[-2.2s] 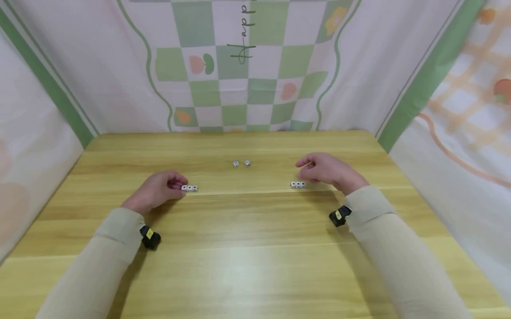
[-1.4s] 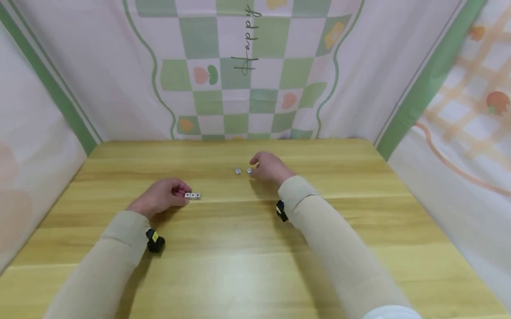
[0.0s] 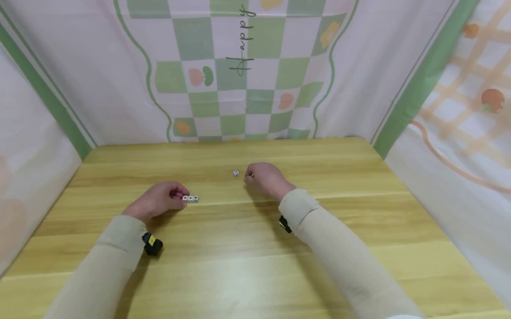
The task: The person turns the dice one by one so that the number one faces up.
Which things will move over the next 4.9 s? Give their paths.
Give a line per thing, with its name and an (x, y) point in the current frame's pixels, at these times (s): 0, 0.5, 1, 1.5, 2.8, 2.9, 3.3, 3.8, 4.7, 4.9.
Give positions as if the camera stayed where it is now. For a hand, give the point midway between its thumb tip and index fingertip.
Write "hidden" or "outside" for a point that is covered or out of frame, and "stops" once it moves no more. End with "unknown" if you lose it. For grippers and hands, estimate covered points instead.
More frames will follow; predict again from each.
right hand: (257, 178) (260, 189) (267, 199) (271, 204) (268, 204) stops

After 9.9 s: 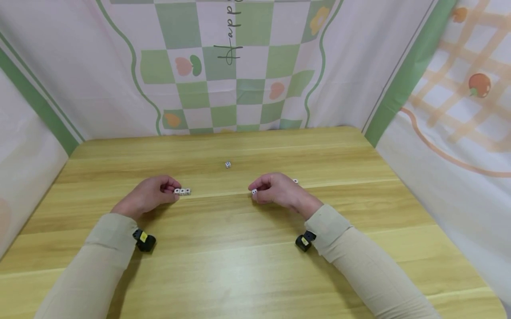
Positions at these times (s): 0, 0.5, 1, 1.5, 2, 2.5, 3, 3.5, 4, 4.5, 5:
small white die: (255, 192) (257, 191) (259, 191) (266, 186) (273, 182) (279, 181) (283, 179) (286, 178) (291, 177) (294, 177) (300, 175)
right hand: (262, 194) (263, 195) (266, 194) (272, 189) (280, 185) (286, 183) (290, 181) (293, 180) (297, 179) (301, 179) (308, 178)

